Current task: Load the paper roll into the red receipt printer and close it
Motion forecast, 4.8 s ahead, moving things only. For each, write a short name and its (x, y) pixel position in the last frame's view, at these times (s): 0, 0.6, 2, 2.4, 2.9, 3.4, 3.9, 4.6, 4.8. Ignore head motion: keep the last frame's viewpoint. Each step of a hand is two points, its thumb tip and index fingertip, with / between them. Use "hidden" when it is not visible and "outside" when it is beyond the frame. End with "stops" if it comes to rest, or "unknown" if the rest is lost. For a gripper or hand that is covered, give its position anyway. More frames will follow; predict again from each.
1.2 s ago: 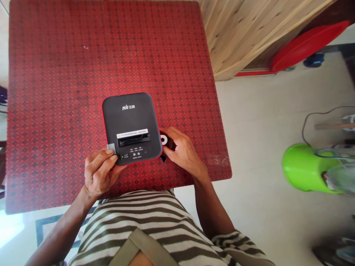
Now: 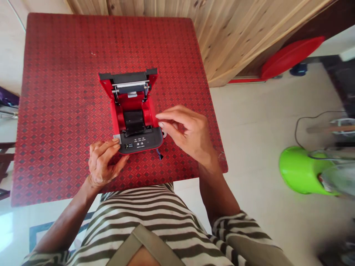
dark paper roll with white end: (164, 134) (164, 134) (164, 134) (164, 135) (172, 146) (134, 119) stops
dark paper roll with white end: (133, 118) (130, 120) (157, 104) stops
right hand: (160, 122)/(154, 121) (131, 114)/(127, 119) (164, 142)/(161, 133) (163, 141)/(158, 131) (170, 153)/(170, 144) (141, 124)/(132, 123) (136, 112)/(134, 121) (128, 133)/(134, 140) (130, 134)/(135, 140)

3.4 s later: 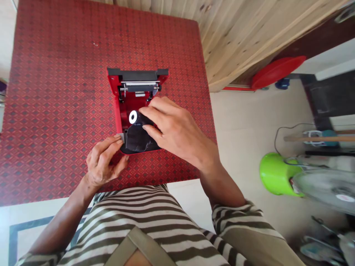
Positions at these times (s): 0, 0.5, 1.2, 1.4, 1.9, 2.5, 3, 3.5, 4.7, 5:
left hand: (127, 153)/(122, 143) (127, 154)/(121, 142) (125, 153)/(123, 143) (126, 152)/(125, 142) (126, 153)/(123, 142) (132, 95)/(114, 29) (139, 153)/(145, 123) (141, 160)/(143, 128) (124, 159)/(124, 141) (126, 159)/(123, 141)
right hand: (146, 124)/(136, 122) (139, 111)/(136, 119) (132, 132)/(137, 139) (133, 133)/(138, 140) (139, 124)/(141, 133) (145, 135)/(140, 140) (145, 140)/(138, 138) (162, 138)/(155, 130) (172, 128)/(169, 129) (177, 122)/(174, 121)

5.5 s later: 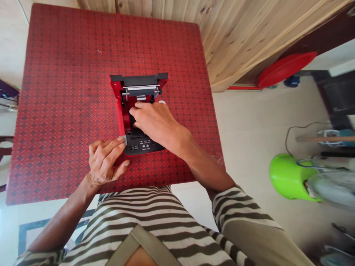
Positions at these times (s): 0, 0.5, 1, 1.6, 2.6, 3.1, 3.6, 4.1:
dark paper roll with white end: (136, 120) (164, 119) (169, 141) (167, 133) stops
dark paper roll with white end: (162, 103) (162, 103) (162, 103) (162, 103) (143, 118) (139, 121) (138, 117) (140, 119)
left hand: (127, 159)/(123, 146) (128, 157)/(122, 144) (128, 156)/(123, 144) (128, 157)/(120, 143) (130, 155)/(124, 143) (130, 156)/(125, 143) (129, 158)/(124, 143) (125, 117)/(115, 76)
right hand: (136, 116)/(132, 118) (158, 127)/(158, 117) (164, 146)/(164, 139) (175, 138)/(173, 132) (151, 123)/(141, 122) (140, 115)/(138, 124) (148, 132)/(132, 128) (144, 139)/(143, 140)

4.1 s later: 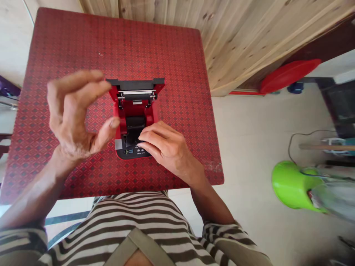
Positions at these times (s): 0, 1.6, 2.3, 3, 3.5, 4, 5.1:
dark paper roll with white end: (135, 123) hidden hidden (136, 121) (133, 120) (192, 87) (162, 109)
left hand: (118, 122)/(107, 82) (118, 170)/(111, 147) (124, 167)/(121, 145) (125, 163)/(119, 146) (124, 162)/(118, 146) stops
right hand: (139, 143)/(138, 144) (168, 120)/(166, 121) (168, 121)/(165, 122) (168, 120)/(163, 119) (133, 118)/(131, 121) (180, 91)/(181, 87) (166, 142)/(161, 136)

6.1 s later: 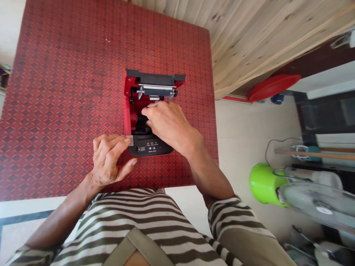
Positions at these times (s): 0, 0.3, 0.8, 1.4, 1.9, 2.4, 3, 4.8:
dark paper roll with white end: (143, 122) (145, 119) (149, 117) (159, 117) hidden hidden hidden (151, 118)
left hand: (136, 159)/(131, 141) (134, 158)/(130, 142) (132, 159)/(131, 143) (166, 87)/(162, 35) (155, 153)/(165, 123) (154, 159)/(157, 131) (134, 161)/(127, 148) (136, 154)/(131, 147)
right hand: (149, 118)/(144, 123) (151, 116)/(143, 120) (148, 127)/(145, 131) (165, 136)/(157, 141) (169, 139)/(162, 141) (174, 139)/(174, 133) (179, 127)/(176, 130) (146, 118)/(143, 118)

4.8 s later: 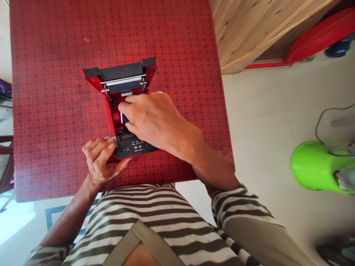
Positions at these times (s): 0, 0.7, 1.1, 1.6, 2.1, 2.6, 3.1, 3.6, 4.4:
dark paper roll with white end: (128, 118) (170, 130) stops
dark paper roll with white end: (159, 98) (159, 98) (159, 98) (192, 106) (129, 117) (129, 118) (127, 115) (128, 115) hidden
left hand: (130, 154)/(116, 149) (128, 155)/(116, 144) (129, 154)/(116, 143) (130, 154)/(115, 146) (130, 156)/(117, 149) (130, 156)/(116, 147) (128, 160)/(113, 149) (92, 78)/outside (141, 162)/(138, 129)
right hand: (126, 118)/(124, 119) (166, 137)/(165, 127) (166, 104)/(164, 91) (180, 116)/(169, 89) (133, 116)/(131, 120) (133, 110)/(131, 117) (134, 135)/(126, 138) (139, 143)/(130, 143) (152, 146)/(138, 143)

